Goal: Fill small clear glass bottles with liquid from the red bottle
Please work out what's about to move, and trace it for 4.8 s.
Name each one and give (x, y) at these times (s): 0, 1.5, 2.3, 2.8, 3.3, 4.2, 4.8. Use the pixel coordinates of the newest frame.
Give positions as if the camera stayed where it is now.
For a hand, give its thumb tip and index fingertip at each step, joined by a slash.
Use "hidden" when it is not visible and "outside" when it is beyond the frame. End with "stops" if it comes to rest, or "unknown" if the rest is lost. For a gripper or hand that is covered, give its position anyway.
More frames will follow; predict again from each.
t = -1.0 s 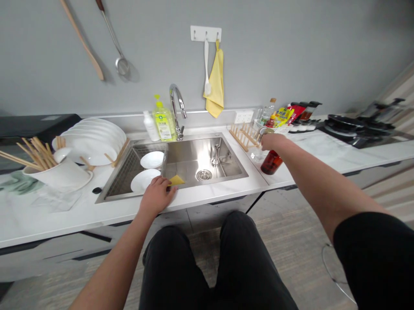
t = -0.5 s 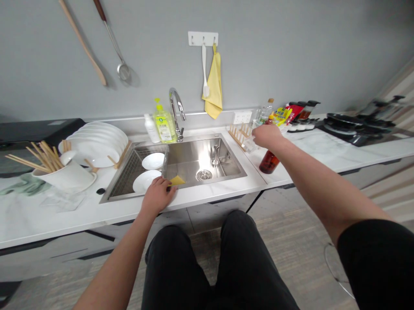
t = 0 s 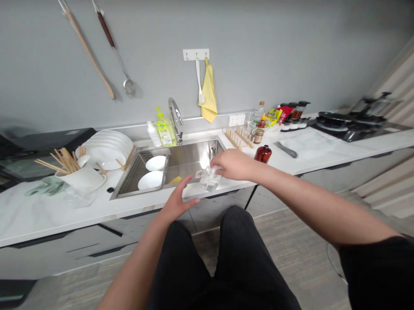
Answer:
small clear square bottle: (209, 180) (214, 236) (211, 237) (210, 241) (209, 239) (209, 239) (211, 235)
white pump cap with tube: (214, 170) (211, 222) (209, 223) (205, 233) (207, 231) (206, 230) (198, 225)
left hand: (198, 198)/(193, 177) (217, 230)/(216, 221) (216, 230)/(207, 225) (218, 241)/(200, 214) (212, 245)/(203, 212) (211, 241)/(201, 212) (204, 231)/(199, 221)
right hand: (218, 170)/(212, 168) (206, 255)/(211, 220) (204, 254)/(209, 221) (203, 260)/(207, 227) (204, 258)/(209, 225) (204, 259)/(208, 225) (203, 255)/(209, 226)

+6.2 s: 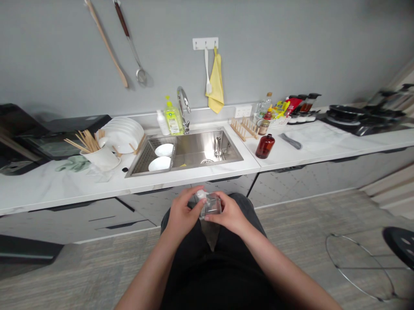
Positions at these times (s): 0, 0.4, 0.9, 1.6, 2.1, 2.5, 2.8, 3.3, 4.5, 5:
small clear square bottle: (211, 206) (213, 203) (215, 202) (216, 193) (217, 184) (219, 185) (217, 184) (210, 181) (193, 191) (190, 177)
white pump cap with tube: (201, 195) (203, 190) (202, 192) (158, 186) (105, 183) (112, 181) (115, 180) (117, 173) stops
left hand: (203, 198)/(203, 187) (206, 196)/(199, 176) (206, 196)/(202, 181) (163, 184)/(157, 180) (111, 181)/(104, 182) (121, 176)/(116, 177) (124, 177)/(118, 176) (190, 185)/(187, 173) (196, 199)/(187, 186) (193, 183)/(183, 171)
right hand: (204, 219)/(209, 199) (206, 215)/(211, 196) (208, 215)/(213, 196) (212, 202)/(217, 187) (212, 191)/(217, 179) (214, 192)/(219, 180) (212, 191)/(217, 179) (206, 190)/(210, 177) (256, 152)/(282, 143) (254, 151)/(276, 143)

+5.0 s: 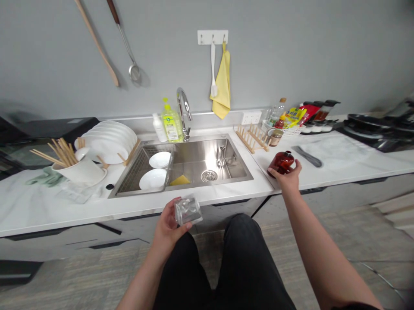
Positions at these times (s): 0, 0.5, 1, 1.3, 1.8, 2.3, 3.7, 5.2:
small clear square bottle: (188, 210) (186, 176) (186, 139) (185, 139) (185, 139) (189, 140) stops
red bottle: (281, 164) (264, 158) (209, 145) (206, 145) (204, 147) (204, 148) (204, 150) (204, 152)
left hand: (191, 221)/(180, 200) (189, 187)/(181, 168) (187, 144)/(183, 133) (186, 142)/(182, 134) (186, 143)/(182, 135) (188, 142)/(188, 136) stops
right hand: (267, 170)/(294, 160) (255, 164)/(266, 155) (206, 154)/(205, 140) (203, 153)/(204, 141) (202, 155)/(202, 143) (202, 156)/(201, 144) (204, 159)/(203, 149) (203, 161)/(200, 149)

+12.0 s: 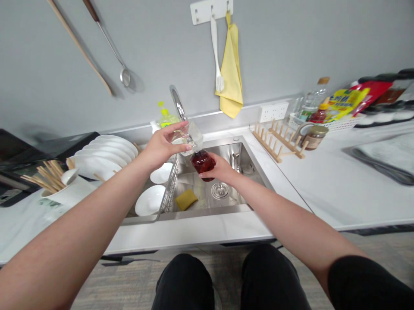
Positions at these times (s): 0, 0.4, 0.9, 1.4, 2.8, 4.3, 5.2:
small clear square bottle: (190, 138) (191, 135) (190, 137) (181, 152) (180, 160) (210, 274) (215, 214)
red bottle: (204, 164) (204, 163) (204, 162) (205, 163) (271, 165) (314, 170) (314, 170)
left hand: (193, 149)/(189, 124) (194, 147)/(191, 121) (192, 148)/(188, 121) (183, 160)/(176, 147) (177, 165)/(181, 156) outside/(202, 253) (89, 223)/(82, 218)
right hand: (199, 177)/(199, 157) (199, 176)/(199, 156) (199, 175)/(199, 155) (200, 176)/(200, 156) (257, 176)/(269, 157) (214, 307)/(221, 245) (213, 231)/(221, 206)

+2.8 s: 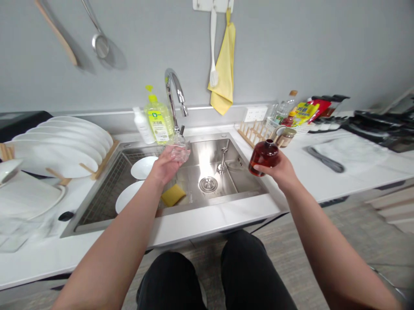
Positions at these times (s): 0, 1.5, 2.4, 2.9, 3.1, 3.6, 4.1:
small clear square bottle: (179, 152) (226, 256) (219, 203) (219, 204) (219, 205) (222, 206) (226, 207)
white pump cap with tube: (47, 227) (47, 227) (41, 228) (30, 234) (58, 231) (187, 199) (213, 198)
red bottle: (264, 158) (291, 163) stops
left hand: (177, 156)/(179, 147) (233, 290)/(215, 238) (49, 231)/(35, 228) (35, 243)/(21, 236) (71, 234)/(54, 230) (200, 217)/(192, 202) (216, 211)/(224, 204)
right hand: (253, 167)/(260, 151) (235, 282)/(231, 228) (220, 218)/(223, 195) (220, 220)/(222, 196) (220, 223)/(221, 195) stops

